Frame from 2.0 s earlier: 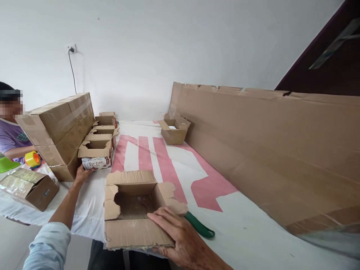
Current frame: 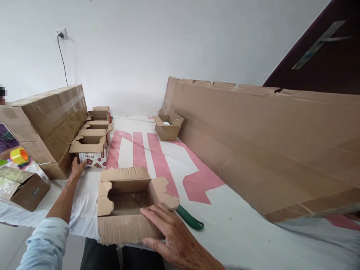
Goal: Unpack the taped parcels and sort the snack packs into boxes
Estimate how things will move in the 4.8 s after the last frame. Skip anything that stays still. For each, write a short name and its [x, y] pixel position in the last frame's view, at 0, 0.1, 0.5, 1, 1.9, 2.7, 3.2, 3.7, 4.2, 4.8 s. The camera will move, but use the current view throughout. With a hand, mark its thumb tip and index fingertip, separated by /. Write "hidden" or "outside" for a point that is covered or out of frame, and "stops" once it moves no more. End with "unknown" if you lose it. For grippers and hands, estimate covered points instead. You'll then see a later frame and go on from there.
open brown cardboard box: [132, 206] [132, 207] [133, 200] [134, 196] [122, 184] [132, 194] [131, 192] [114, 179] [88, 160] [90, 154]
white printed snack pack: [92, 159] [92, 159] [92, 158] [93, 152] [88, 167] [94, 155] [95, 151] [93, 152] hidden hidden
green utility knife: [189, 218] [189, 218] [189, 218] [189, 218] [189, 218] [189, 218] [189, 218] [189, 218] [189, 218] [175, 207]
right hand: [148, 238]/[139, 214] [149, 237]/[140, 216] [152, 218]/[146, 220] [153, 215]/[148, 218] [131, 200]/[129, 201] [147, 214]/[143, 215] [146, 211]/[143, 211] [125, 194]/[125, 196] [96, 173]/[91, 168] [172, 205]/[170, 201]

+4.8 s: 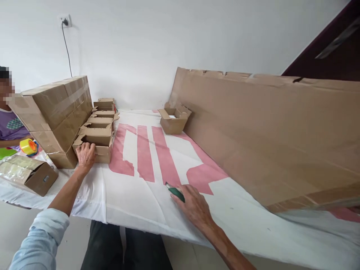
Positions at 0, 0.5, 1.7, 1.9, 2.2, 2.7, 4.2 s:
green utility knife: [178, 194] [184, 196] [204, 200] [204, 198] [203, 203] [202, 204] [185, 210]
left hand: [94, 154]/[95, 149] [93, 156]/[94, 144] [57, 209]/[54, 201] unknown
right hand: [175, 193]/[173, 189] [183, 198]/[182, 195] [201, 203]/[202, 201] [202, 203]/[204, 201] [202, 206]/[204, 205] [201, 207]/[203, 207] [152, 190]/[154, 188]

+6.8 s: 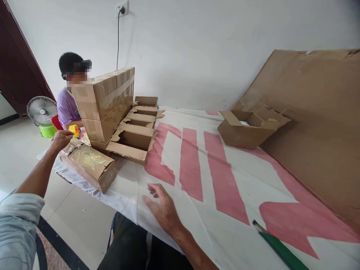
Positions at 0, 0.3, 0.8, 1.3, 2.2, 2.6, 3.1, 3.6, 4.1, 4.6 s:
green utility knife: [282, 250] [282, 250] [282, 250] [282, 250] [282, 250] [282, 250] [271, 239] [280, 231] [187, 194] [183, 189]
small parcel with yellowish tape: [92, 167] [93, 166] [123, 174] [171, 193] [166, 189] [167, 191] [168, 192] [171, 194] stops
left hand: [73, 137]/[74, 137] [73, 145]/[77, 144] [79, 159]/[84, 156] [125, 179]/[129, 176] [140, 175]/[141, 177] [142, 180]/[139, 182] [142, 184]/[145, 177] [144, 190]/[150, 181] [143, 192]/[152, 181] [141, 192]/[152, 183]
right hand: [143, 196]/[145, 187] [97, 192]/[115, 160] [134, 194]/[147, 162] [194, 218]/[199, 181] [202, 216]/[198, 177] [207, 220]/[201, 180] [263, 243]/[260, 234] [273, 217]/[262, 216] [183, 193]/[175, 196] [178, 184]/[174, 191]

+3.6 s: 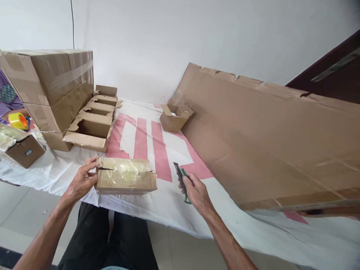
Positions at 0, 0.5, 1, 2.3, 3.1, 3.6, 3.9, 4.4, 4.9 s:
green utility knife: [183, 182] [128, 170] [123, 167] [182, 157] [223, 195] stops
small parcel with yellowish tape: [125, 175] [123, 177] [124, 178] [122, 172] [124, 174] [124, 175] [123, 178] [129, 177] [131, 181]
red snack pack: hidden hidden hidden hidden [139, 174] [139, 174] [139, 174] [139, 174] [132, 177]
left hand: [101, 177]/[107, 168] [100, 179]/[108, 167] [99, 180]/[108, 169] [102, 169]/[105, 164] [106, 185]/[102, 148] [106, 181]/[109, 151] [106, 183]/[106, 152] [109, 187]/[110, 151] [114, 192]/[108, 152]
right hand: [180, 175]/[177, 176] [130, 172]/[125, 176] [127, 165]/[124, 172] [174, 159]/[167, 159] [147, 177]/[146, 164] [138, 173]/[136, 164] [133, 177]/[140, 178] [161, 170]/[160, 178] [132, 180]/[135, 182]

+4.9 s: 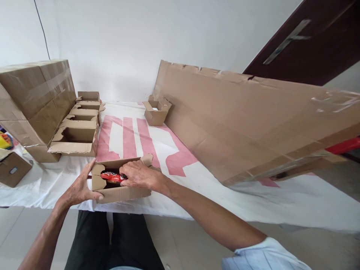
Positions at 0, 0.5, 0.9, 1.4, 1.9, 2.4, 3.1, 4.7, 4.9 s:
red snack pack: [114, 178] [118, 169] [127, 147] [113, 125] [109, 123] [111, 130] [111, 131] [170, 121] [167, 117]
left hand: [105, 195]/[96, 157] [104, 194]/[95, 157] [100, 187]/[96, 157] [107, 143]/[109, 144] [99, 133]/[103, 135] [101, 137]/[105, 138] [103, 138]/[105, 141] [85, 145]/[83, 148] [83, 141]/[83, 143]
right hand: [122, 180]/[125, 182] [130, 162]/[136, 172] [142, 142]/[149, 153] [130, 126]/[127, 134] [119, 124]/[120, 130] [118, 131]/[121, 136] unknown

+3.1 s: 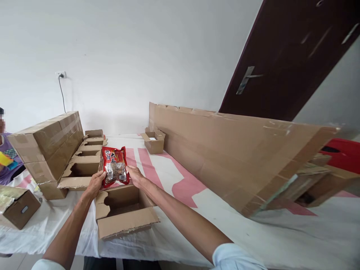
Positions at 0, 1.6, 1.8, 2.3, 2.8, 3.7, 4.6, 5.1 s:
open brown cardboard box: [82, 172] [85, 169] [87, 165] [90, 158] [90, 157] [94, 153] stops
red snack pack: [114, 166] [157, 161] [157, 160] [157, 159] [146, 160] [95, 168] [91, 172] [91, 174]
left hand: [109, 171]/[111, 174] [93, 178]/[91, 182] [92, 175]/[91, 177] [94, 166]/[93, 167] [96, 168]/[94, 170] [84, 160]/[87, 162] [82, 168]/[84, 168] [83, 172]/[84, 173]

